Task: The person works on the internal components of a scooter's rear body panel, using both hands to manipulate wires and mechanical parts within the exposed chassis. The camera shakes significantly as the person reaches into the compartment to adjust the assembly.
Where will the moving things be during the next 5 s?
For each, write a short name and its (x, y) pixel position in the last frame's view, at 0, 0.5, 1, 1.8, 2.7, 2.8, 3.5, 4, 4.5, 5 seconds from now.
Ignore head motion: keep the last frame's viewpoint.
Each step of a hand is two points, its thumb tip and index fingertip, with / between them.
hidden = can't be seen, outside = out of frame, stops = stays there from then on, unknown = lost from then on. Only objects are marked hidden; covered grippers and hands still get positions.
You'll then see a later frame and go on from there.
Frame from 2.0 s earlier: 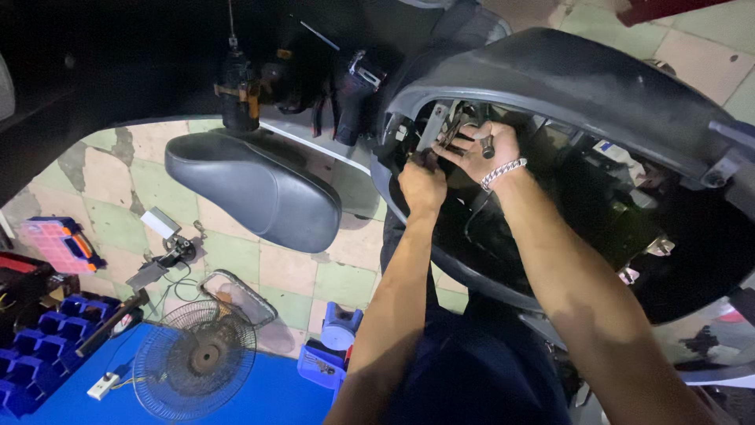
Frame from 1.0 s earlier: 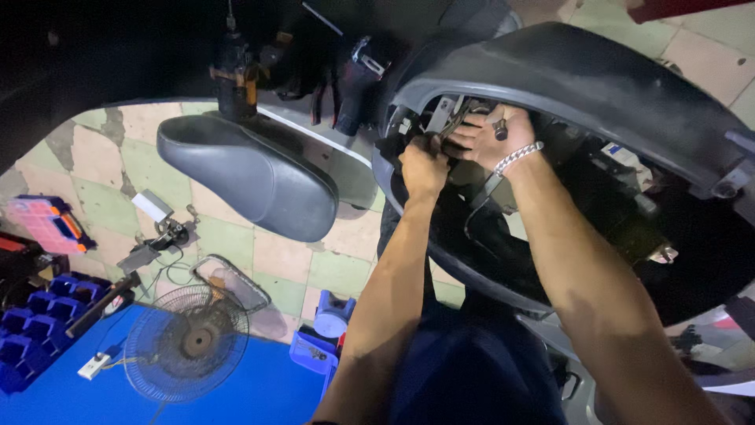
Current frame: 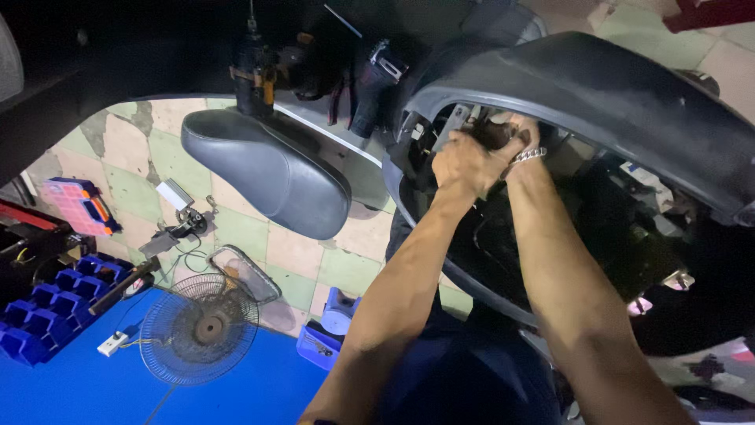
black wiring harness with connector: (487, 131) (470, 130) (468, 132) (496, 129) (497, 145) (497, 143) (516, 129) (516, 132) (498, 137) (512, 132)
left hand: (530, 142)/(448, 140) (503, 149)/(485, 128) (515, 140)/(479, 132) (529, 138)/(501, 156) (503, 150)/(481, 157) (498, 145)/(479, 154) (524, 160)/(509, 140) (541, 160)/(501, 138) (522, 145)/(506, 147) (530, 145)/(498, 139)
right hand: (500, 108)/(482, 109) (498, 110)/(479, 114) (498, 111)/(476, 118) (494, 106)/(471, 120) (498, 118)/(492, 128) (498, 118)/(491, 129) (531, 100)/(517, 103) (528, 97)/(520, 95) (504, 105)/(498, 106) (495, 126)/(488, 118)

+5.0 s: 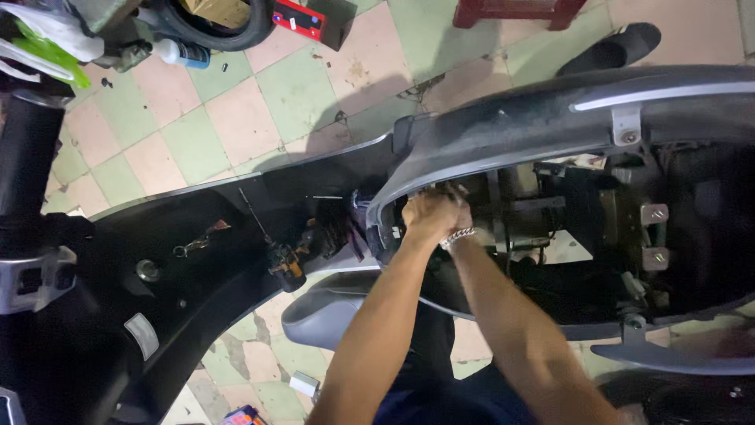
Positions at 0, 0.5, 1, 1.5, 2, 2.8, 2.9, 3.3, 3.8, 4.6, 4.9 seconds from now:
black wiring harness with connector: (448, 192) (445, 195) (444, 213) (444, 191) (440, 199) (444, 202) (445, 200) (439, 207) (438, 211) (444, 210) (447, 222)
left hand: (453, 197)/(435, 206) (454, 199)/(437, 197) (456, 218)/(451, 213) (454, 192)/(449, 202) (445, 202)/(440, 211) (459, 215)/(445, 208) (460, 216)/(447, 210) (442, 205)/(441, 219) (435, 212)/(442, 232) (457, 218)/(452, 224) (444, 201)/(438, 210)
right hand: (442, 194)/(433, 193) (450, 186)/(437, 180) (448, 194)/(439, 207) (477, 202)/(488, 194) (483, 197)/(490, 176) (478, 198)/(481, 172) (478, 197)/(482, 170) (477, 202)/(481, 174) (480, 201)/(485, 174) (474, 195)/(484, 173) (458, 201)/(426, 209)

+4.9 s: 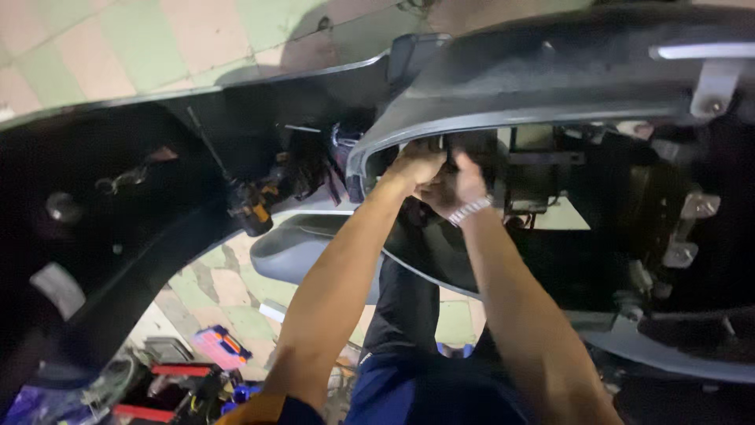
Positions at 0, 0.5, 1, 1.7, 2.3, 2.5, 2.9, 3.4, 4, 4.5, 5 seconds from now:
black wiring harness with connector: (442, 174) (435, 159) (435, 152) (424, 185) (424, 167) (425, 167) (434, 167) (424, 173) (427, 186) (424, 176) (432, 165)
left hand: (441, 148)/(433, 158) (438, 164)/(424, 162) (435, 160)/(425, 165) (412, 191)/(416, 188) (415, 164)/(419, 166) (417, 161)/(419, 172) (443, 169)/(430, 172) (430, 170)/(429, 174) (434, 179)/(431, 178) (432, 187)/(425, 179) (441, 183)/(436, 183)
right hand: (458, 150)/(420, 157) (434, 142)/(412, 146) (432, 140)/(422, 149) (422, 146)/(411, 158) (441, 149)/(426, 139) (437, 146)/(427, 155) (418, 152)/(414, 162) (415, 149)/(411, 160) (420, 175)/(425, 177) (418, 175)/(421, 180) (430, 165)/(442, 167)

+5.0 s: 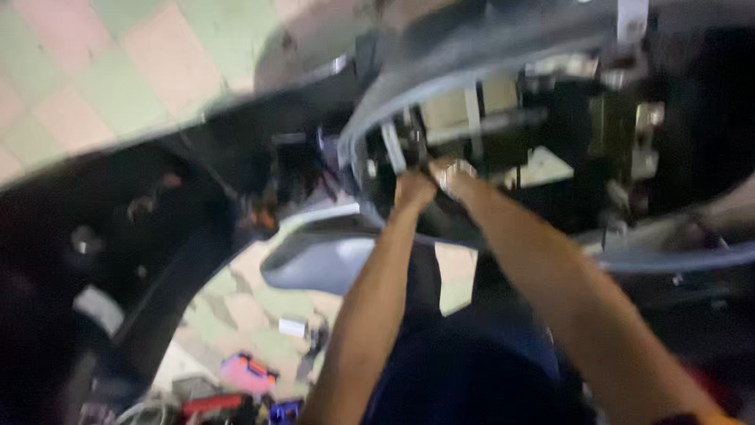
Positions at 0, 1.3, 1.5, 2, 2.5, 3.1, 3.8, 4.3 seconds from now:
black wiring harness with connector: (422, 163) (426, 162) (430, 161) (423, 165) (423, 188) (434, 169) (425, 162) (427, 155)
left hand: (433, 178)/(429, 179) (433, 170)/(422, 177) (430, 163)/(423, 174) (422, 164)/(410, 173) (431, 192)/(420, 202) (401, 156)/(397, 177) (414, 163)/(416, 181) (402, 146)/(400, 158)
right hand: (421, 162)/(432, 163) (430, 154)/(426, 164) (433, 151)/(425, 161) (432, 154)/(420, 163) (415, 172)/(411, 181) (448, 157)/(448, 163) (424, 146)/(421, 152) (433, 150)/(416, 149)

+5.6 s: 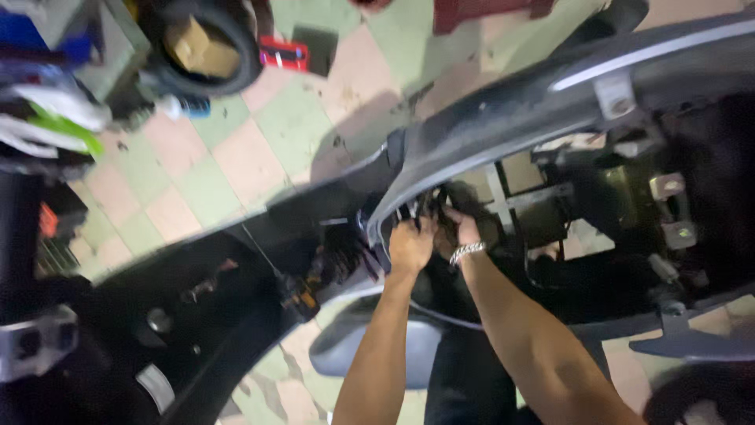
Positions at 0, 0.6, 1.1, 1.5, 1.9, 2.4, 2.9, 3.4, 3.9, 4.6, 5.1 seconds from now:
black wiring harness with connector: (438, 213) (437, 208) (442, 208) (453, 209) (448, 211) (460, 208) stops
left hand: (426, 216)/(421, 231) (431, 209)/(415, 219) (429, 221)/(426, 206) (437, 209)/(423, 214) (449, 212)/(432, 220) (452, 221)/(429, 217) (443, 211)/(424, 213) (450, 213)/(431, 210) (458, 218)/(436, 216) (438, 220)/(436, 209) (443, 209)/(426, 196)
right hand: (445, 206)/(434, 204) (446, 212)/(436, 202) (461, 217)/(447, 202) (465, 209)/(444, 194) (457, 212)/(440, 196) (474, 206)/(444, 190) (469, 209)/(448, 191) (464, 213)/(446, 193) (464, 213)/(442, 196) (470, 216)/(448, 192) (464, 212)/(441, 192)

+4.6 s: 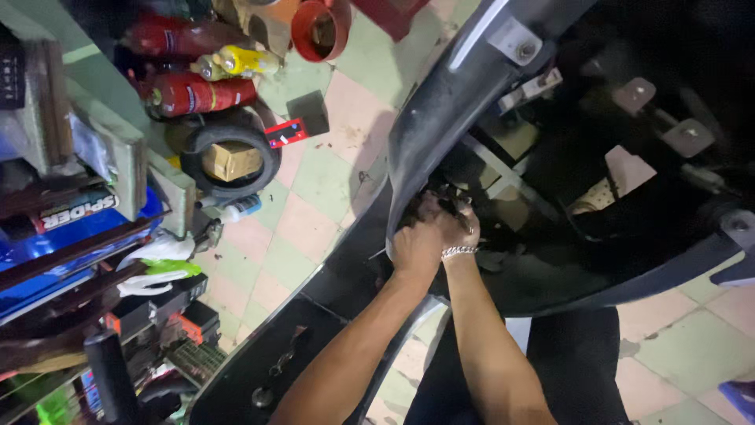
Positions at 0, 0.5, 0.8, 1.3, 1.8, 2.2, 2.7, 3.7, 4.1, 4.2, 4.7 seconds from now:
black wiring harness with connector: (447, 204) (447, 205) (445, 209) (443, 215) (445, 220) (443, 217) (458, 234) (466, 220) (447, 222) (445, 220) (458, 217)
left hand: (432, 223)/(427, 213) (430, 212)/(414, 205) (432, 213)/(427, 210) (440, 219)/(436, 231) (441, 223)/(447, 229) (450, 217)/(437, 217) (458, 216)/(442, 201) (444, 216)/(425, 213) (453, 234)/(449, 226) (457, 232)/(457, 230) (471, 216)/(478, 221)
right hand: (467, 206)/(438, 192) (461, 205)/(433, 194) (453, 210)/(437, 202) (445, 204)/(444, 205) (443, 207)/(443, 209) (449, 211)/(436, 216) (449, 237)/(459, 247) (471, 238)/(475, 224) (469, 208)/(474, 188) (470, 205)/(457, 177) (452, 212)/(426, 196)

